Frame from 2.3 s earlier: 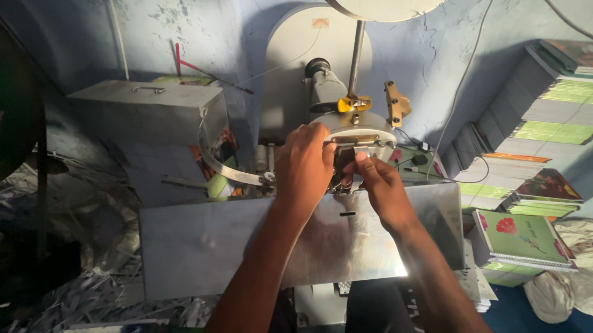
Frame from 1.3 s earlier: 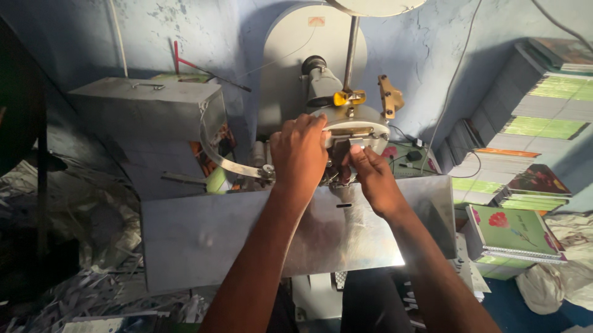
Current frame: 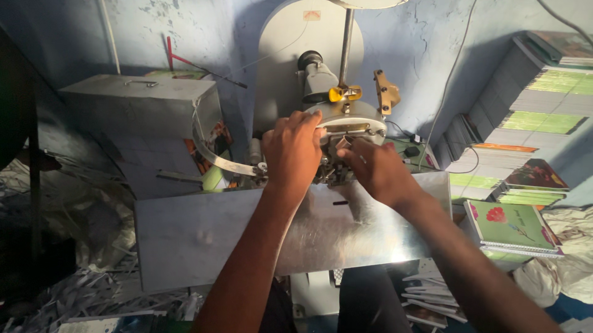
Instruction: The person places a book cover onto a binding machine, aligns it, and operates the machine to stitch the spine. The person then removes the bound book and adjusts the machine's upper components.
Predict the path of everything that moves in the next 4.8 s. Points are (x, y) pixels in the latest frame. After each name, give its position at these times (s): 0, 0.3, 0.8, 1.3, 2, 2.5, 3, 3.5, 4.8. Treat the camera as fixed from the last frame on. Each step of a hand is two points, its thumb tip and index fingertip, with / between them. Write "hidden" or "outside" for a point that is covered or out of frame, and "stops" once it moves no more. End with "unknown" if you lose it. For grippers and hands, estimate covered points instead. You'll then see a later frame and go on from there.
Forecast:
curved metal spring strip: (345, 147) (352, 152) (353, 152) (363, 148) (361, 145) (362, 144) (357, 150) stops
right hand: (342, 156)/(356, 162) (360, 173)/(365, 151) (380, 168)/(367, 175) (400, 134)/(391, 140) (393, 129)/(386, 132) (393, 130)/(386, 133) (381, 166)/(373, 164) (360, 185)/(350, 184) (351, 184)/(344, 185)

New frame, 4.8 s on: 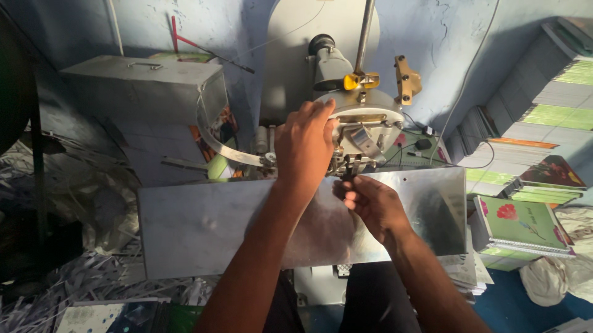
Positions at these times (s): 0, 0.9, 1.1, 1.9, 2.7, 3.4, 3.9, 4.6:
left hand: (334, 123)/(332, 101) (335, 122)/(332, 101) (334, 122)/(331, 101) (351, 167)/(328, 103) (355, 164)/(326, 102) (354, 164)/(325, 102) (350, 158)/(326, 101) (351, 157)/(328, 101)
right hand: (359, 179)/(351, 180) (357, 177)/(350, 181) (356, 178)/(350, 182) (394, 169)/(397, 159) (378, 163)/(379, 158) (372, 158)/(376, 150) (373, 153)/(376, 149) (370, 154)/(372, 158)

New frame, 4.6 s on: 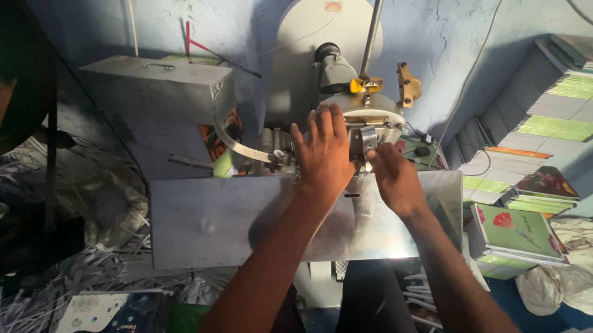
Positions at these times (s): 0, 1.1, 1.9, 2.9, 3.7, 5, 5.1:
left hand: (352, 156)/(332, 102) (347, 155)/(332, 102) (343, 143)/(332, 102) (350, 159)/(335, 102) (354, 159)/(334, 101) (346, 165)/(327, 107) (346, 161)/(325, 107)
right hand: (370, 153)/(372, 157) (370, 154)/(368, 156) (374, 155)/(374, 153) (372, 167)/(369, 155) (369, 165)/(365, 164) (378, 169)/(370, 166) (382, 164)/(377, 163)

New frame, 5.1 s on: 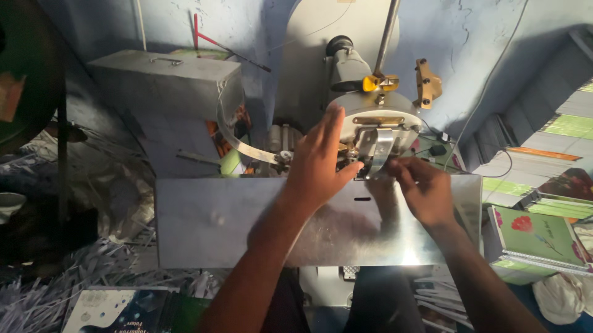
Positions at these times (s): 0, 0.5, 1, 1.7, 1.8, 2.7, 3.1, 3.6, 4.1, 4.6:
thin stitching wire: (315, 31) (315, 31) (315, 31) (315, 31) (315, 31) (362, 11) (346, 23) (328, 24) (333, 31) (345, 44)
left hand: (358, 165)/(338, 109) (334, 157)/(337, 131) (339, 163)/(336, 133) (341, 69)/(340, 53) (341, 33)/(333, 12) (356, 21)/(357, 12) (346, 32)/(344, 28) (322, 50)/(322, 45) (326, 64)/(326, 61) (340, 83)/(341, 80)
right hand: (396, 168)/(391, 166) (391, 171)/(390, 164) (385, 179)/(387, 168) (382, 185)/(386, 179) (383, 184)/(385, 179) (491, 103)/(474, 94) (469, 27)/(464, 8) outside outside outside

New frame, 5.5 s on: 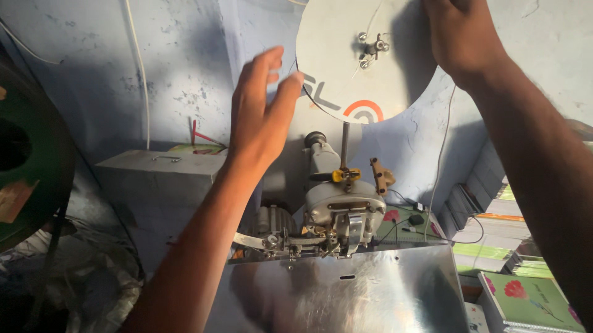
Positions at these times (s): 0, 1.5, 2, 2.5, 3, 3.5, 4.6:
large white wire spool: (370, 49) (367, 68) (364, 70) (365, 67) (362, 59) (364, 59) (366, 55)
left hand: (296, 79)/(280, 48) (331, 65)/(310, 52) (329, 76)/(308, 73) (329, 68)/(307, 61) (329, 37)/(304, 8) (340, 25)/(326, 28) (333, 22)/(315, 26)
right hand: outside/(432, 20) (397, 8)/(396, 14) unknown

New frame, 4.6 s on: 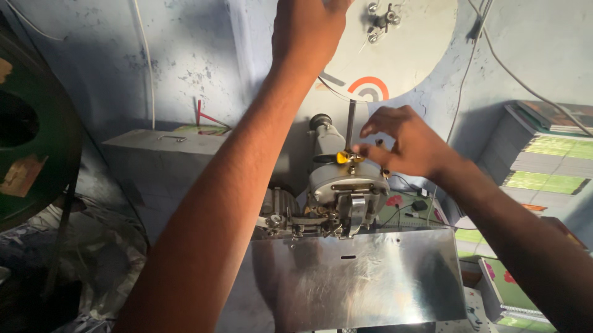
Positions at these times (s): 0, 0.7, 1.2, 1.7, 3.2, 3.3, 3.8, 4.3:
yellow and black pliers: (342, 158) (342, 157) (340, 158) (338, 159) (321, 158) (320, 159) (328, 161) (333, 163)
left hand: outside (350, 8)/outside (343, 117)/(331, 85) (320, 181)/(318, 159) (331, 165)/(333, 162) (332, 167)/(336, 161) (341, 166)/(339, 157) (340, 166)/(334, 164)
right hand: (362, 152)/(367, 142) (349, 167)/(349, 156) (354, 167)/(347, 154) (354, 159)/(348, 152) (337, 154)/(323, 119) (333, 156)/(323, 120) (341, 159)/(334, 120) (372, 139)/(370, 135)

